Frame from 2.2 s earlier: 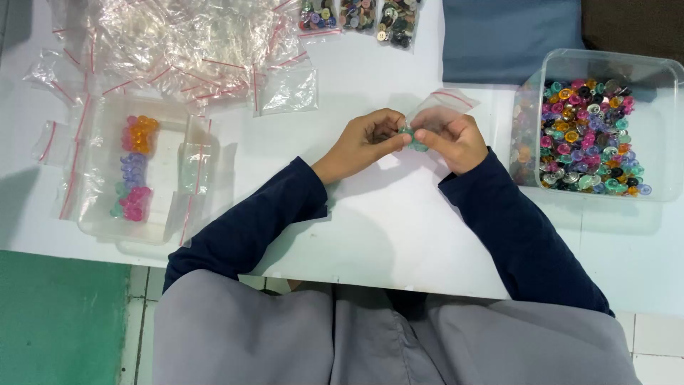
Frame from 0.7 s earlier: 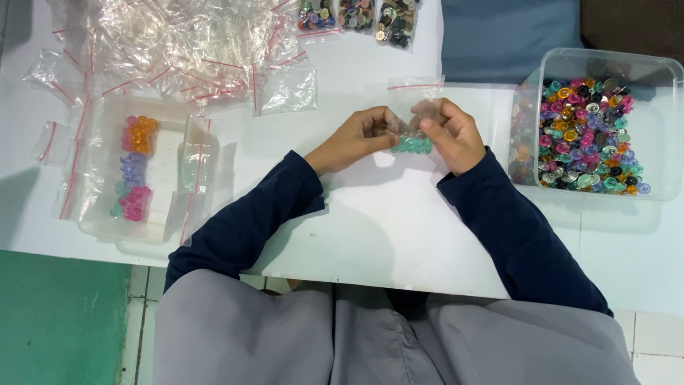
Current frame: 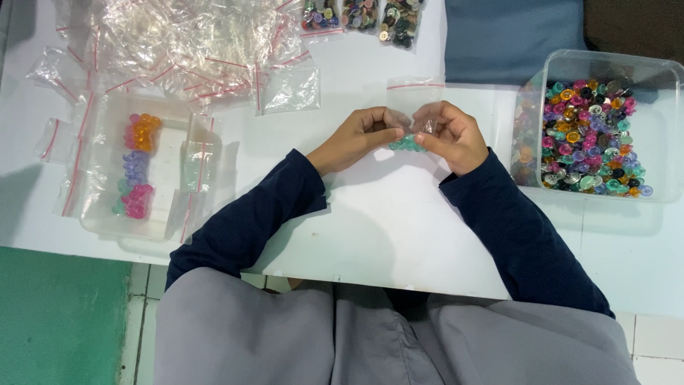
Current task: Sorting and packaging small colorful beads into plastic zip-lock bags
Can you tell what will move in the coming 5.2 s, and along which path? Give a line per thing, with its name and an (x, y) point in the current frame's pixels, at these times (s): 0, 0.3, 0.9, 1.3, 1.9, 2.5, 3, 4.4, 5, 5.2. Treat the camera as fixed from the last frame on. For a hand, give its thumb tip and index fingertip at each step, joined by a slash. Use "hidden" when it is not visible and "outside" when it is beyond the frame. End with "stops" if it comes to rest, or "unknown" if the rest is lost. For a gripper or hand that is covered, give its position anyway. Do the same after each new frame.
zip-lock bag of teal beads: (413, 122) (411, 125) (406, 143) (402, 153) (403, 154) (405, 153) (406, 149) (411, 164) stops
left hand: (405, 133)/(404, 134) (405, 138)/(402, 139) (401, 135)/(402, 134) (397, 127)/(402, 137) (397, 126)/(405, 137) (396, 118)/(393, 141) (396, 114)/(396, 138) (406, 134)/(402, 140) stops
right hand: (415, 138)/(416, 117) (414, 135)/(416, 118) (415, 134)/(413, 123) (412, 129)/(404, 140) (421, 119)/(407, 142) (427, 112)/(406, 144) (428, 117)/(405, 135) (412, 131)/(404, 137) stops

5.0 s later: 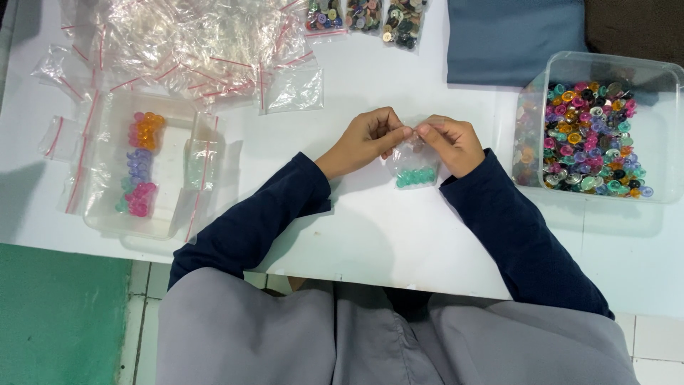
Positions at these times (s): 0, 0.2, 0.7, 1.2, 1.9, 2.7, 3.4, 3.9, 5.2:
zip-lock bag of teal beads: (414, 160) (415, 162) (413, 162) (407, 145) (416, 117) (420, 118) (370, 167) (169, 167) (142, 167)
left hand: (407, 132)/(403, 137) (407, 134)/(402, 140) (409, 134)/(407, 136) (398, 118)/(398, 120) (408, 128)/(406, 126) (409, 129)/(406, 124) (359, 191)/(351, 176) (148, 202)/(140, 198) (79, 160)/(37, 162)
right hand: (418, 128)/(410, 137) (415, 129)/(409, 139) (414, 131)/(408, 136) (409, 136)/(405, 133) (420, 125)/(417, 117) (427, 122)/(422, 112) (373, 176)/(376, 159) (182, 179)/(174, 149) (167, 177)/(162, 176)

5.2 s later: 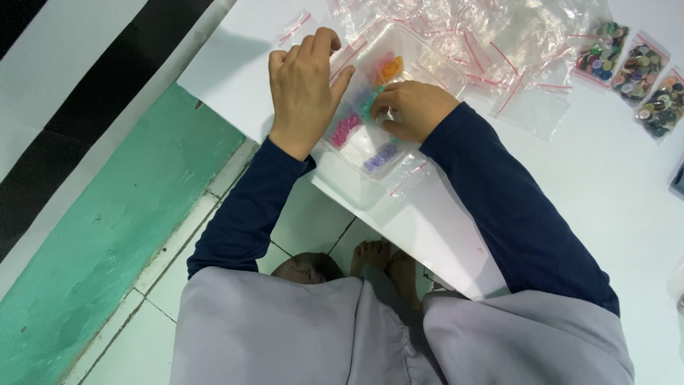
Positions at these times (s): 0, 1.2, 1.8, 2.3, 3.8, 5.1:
left hand: (351, 68)/(334, 52) (368, 89)/(348, 74) (361, 80)/(343, 77) (361, 73)/(348, 44) (663, 257)/outside outside
right hand: (385, 123)/(376, 118) (389, 117)/(369, 113) (382, 118)/(371, 115) (395, 95)/(390, 86) outside outside

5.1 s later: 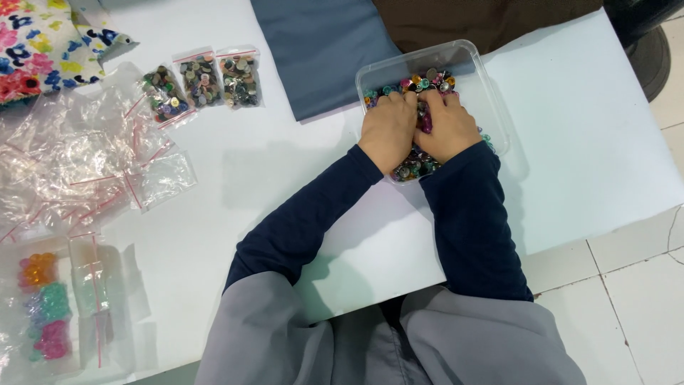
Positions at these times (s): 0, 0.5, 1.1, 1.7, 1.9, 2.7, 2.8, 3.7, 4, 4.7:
left hand: (399, 130)/(402, 106) (411, 130)/(416, 98) (398, 139)/(405, 105) (403, 99)/(425, 98) (413, 135)/(428, 100) (394, 108)/(414, 91) (408, 109)/(422, 81) (398, 118)/(407, 98) (388, 104)/(410, 88) (416, 118)/(412, 90)
right hand: (415, 132)/(421, 101) (423, 103)/(425, 87) (411, 138)/(419, 100) (436, 116)/(429, 94) (431, 116)/(427, 99) (442, 93)/(433, 71) (445, 84)/(432, 66) (436, 107)/(421, 89) (446, 100)/(430, 77) (424, 114)/(418, 80)

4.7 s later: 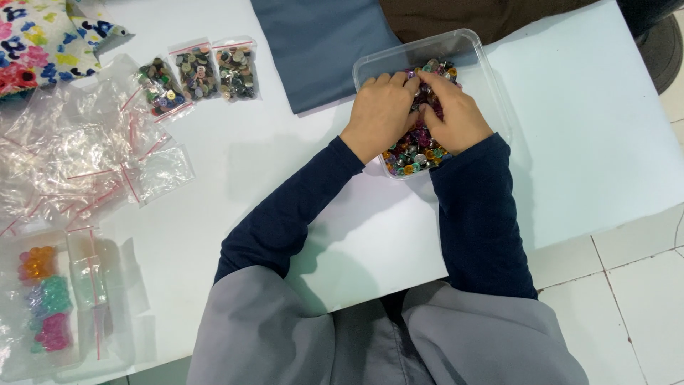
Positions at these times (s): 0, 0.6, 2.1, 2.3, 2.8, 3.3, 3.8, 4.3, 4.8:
pink bead: hidden hidden (391, 58) (340, 89) (294, 155) stops
pink bead: hidden hidden hidden (431, 80) (372, 118) (331, 145) (328, 148) stops
left hand: (418, 112)/(413, 82) (418, 90)/(412, 72) (394, 65)/(394, 56) (341, 92)/(331, 98) (293, 161)/(282, 156) (301, 164)/(292, 157) (298, 162)/(289, 156) (297, 161)/(289, 154) (300, 165)/(287, 146)
right hand: (426, 107)/(420, 72) (440, 81)/(435, 72) (438, 82)/(431, 77) (430, 89)/(418, 78) (302, 184)/(294, 180) (324, 153)/(315, 147) (323, 156)/(309, 150) (321, 155)/(309, 150) (314, 162)/(303, 149)

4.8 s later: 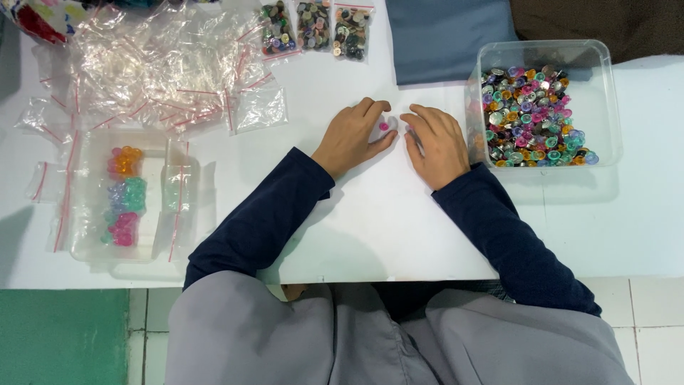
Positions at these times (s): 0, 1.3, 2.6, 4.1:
left hand: (393, 132)/(389, 109) (492, 148)/(516, 89) (519, 105)/(549, 86) (536, 100)/(530, 96)
right hand: (408, 132)/(403, 116) (508, 141)/(515, 106) (530, 109)/(528, 86) (587, 67)/(549, 117)

